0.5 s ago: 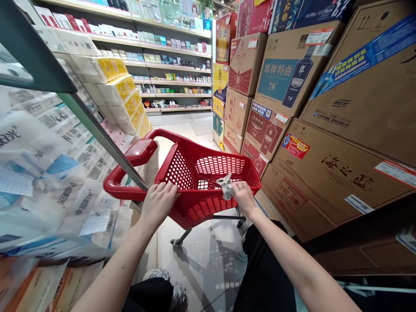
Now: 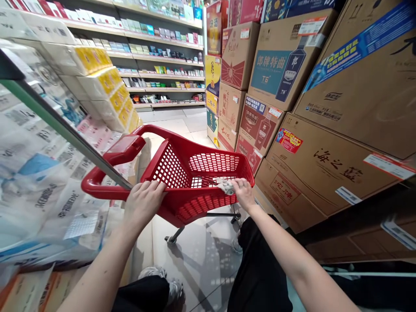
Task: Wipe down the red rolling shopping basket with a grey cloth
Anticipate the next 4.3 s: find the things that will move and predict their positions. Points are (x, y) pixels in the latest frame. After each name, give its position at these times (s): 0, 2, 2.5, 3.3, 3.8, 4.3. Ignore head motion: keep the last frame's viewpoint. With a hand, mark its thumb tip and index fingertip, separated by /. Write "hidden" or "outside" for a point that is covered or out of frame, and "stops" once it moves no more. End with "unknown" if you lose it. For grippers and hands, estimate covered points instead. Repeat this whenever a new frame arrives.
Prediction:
red rolling shopping basket: (192, 180) (189, 162) (189, 159) (189, 154) (188, 165) (185, 174)
grey cloth: (227, 185) (198, 216) (203, 196) (210, 169) (175, 186) (236, 186)
left hand: (165, 192)/(162, 193) (166, 169)/(161, 170) unknown

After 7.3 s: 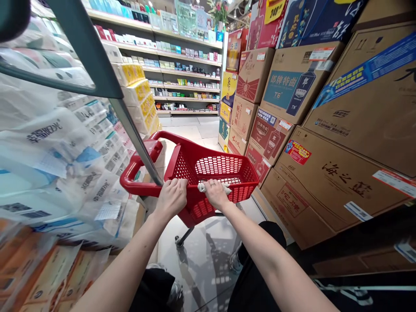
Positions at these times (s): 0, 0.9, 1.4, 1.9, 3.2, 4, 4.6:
red rolling shopping basket: (202, 179) (200, 180) (200, 180) (200, 180) (207, 182) (206, 180) (211, 179)
grey cloth: (211, 186) (234, 185) (235, 183) (196, 191) (194, 192) (183, 192) (169, 151)
right hand: (206, 189)/(204, 185) (230, 188)/(231, 185) (224, 186)/(224, 183) (197, 194)/(192, 184) (193, 197)/(191, 187) (180, 192)/(182, 186) (171, 138)/(172, 138)

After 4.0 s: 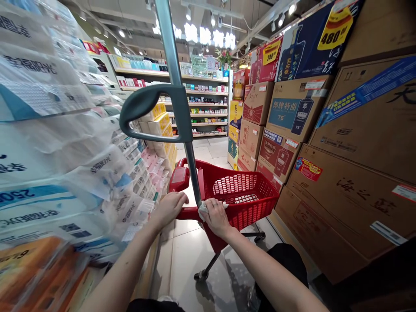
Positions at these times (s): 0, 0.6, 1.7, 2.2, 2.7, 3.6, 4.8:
red rolling shopping basket: (224, 199) (230, 198) (234, 199) (230, 201) (229, 198) (231, 193) (231, 188)
grey cloth: (205, 211) (197, 176) (203, 187) (209, 203) (235, 208) (249, 198) (235, 219)
left hand: (185, 199)/(188, 204) (191, 198)/(194, 203) (174, 191)/(187, 191) (184, 194)/(190, 192) (196, 198)/(198, 204) (202, 195)/(201, 205) (210, 192)/(207, 202)
right hand: (202, 211)/(203, 205) (200, 166)/(199, 165) (198, 184)/(204, 177) (205, 208)/(208, 200) (218, 214)/(218, 203) (238, 209)/(240, 196) (236, 213)/(236, 210)

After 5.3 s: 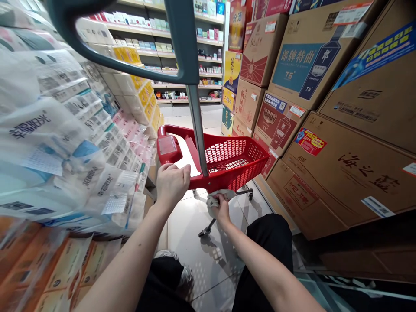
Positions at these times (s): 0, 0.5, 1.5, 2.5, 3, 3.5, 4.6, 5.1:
red rolling shopping basket: (218, 165) (218, 163) (220, 164) (217, 162) (216, 158) (208, 159) (200, 158) (203, 157)
grey cloth: (216, 200) (220, 190) (207, 174) (215, 176) (220, 173) (218, 171) hidden (222, 167)
left hand: (189, 168)/(187, 178) (192, 168)/(190, 177) (187, 167)/(187, 157) (202, 171)/(199, 176) (205, 172)/(203, 173) (200, 174)/(196, 184) (196, 175)/(201, 170) (190, 165)/(193, 165)
right hand: (215, 202)/(215, 197) (217, 197)/(215, 193) (207, 164)/(210, 158) (205, 167)/(210, 170) (207, 165)/(212, 168) (227, 148)/(215, 161) unknown

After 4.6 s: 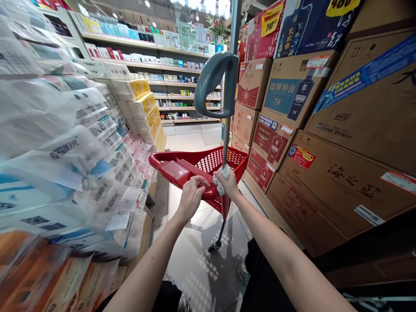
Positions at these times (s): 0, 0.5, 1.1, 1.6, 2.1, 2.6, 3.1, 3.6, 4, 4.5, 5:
red rolling shopping basket: (205, 172) (207, 171) (207, 173) (207, 173) (208, 172) (213, 175) (204, 177) (200, 179) stops
grey cloth: hidden (223, 180) (223, 167) (231, 190) (223, 196) (245, 189) (237, 193) (229, 200) (233, 184) (232, 185) (226, 182)
left hand: (202, 187)/(205, 183) (195, 178)/(198, 179) (198, 179)/(201, 180) (199, 180)/(201, 180) (201, 180)/(203, 180) (212, 185)/(214, 175) (204, 184)/(204, 176) (186, 182)/(187, 177) (187, 182)/(184, 177) (191, 183)/(188, 181) (196, 185)/(189, 192)

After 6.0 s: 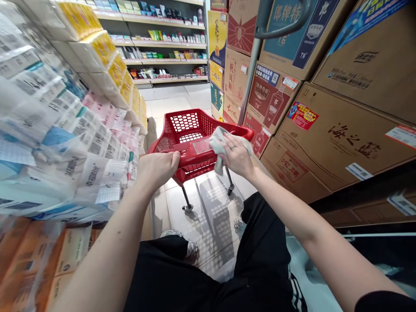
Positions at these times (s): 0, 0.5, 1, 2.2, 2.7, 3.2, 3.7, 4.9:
grey cloth: (225, 145) (219, 147) (231, 146) (207, 151) (219, 146) (229, 141) (248, 130) (215, 153)
left hand: (179, 154)/(172, 164) (181, 154)/(175, 162) (189, 157)/(182, 166) (196, 162)/(190, 167) (195, 160)/(189, 169) (187, 158)/(182, 168) (186, 156)/(180, 165) (194, 159)/(189, 136)
right hand: (218, 154)/(216, 141) (208, 153)/(207, 140) (226, 138)/(225, 134) (203, 137)/(210, 145) (214, 135)/(218, 144) (233, 139)/(234, 139) (254, 127)/(252, 122) (206, 161)/(200, 147)

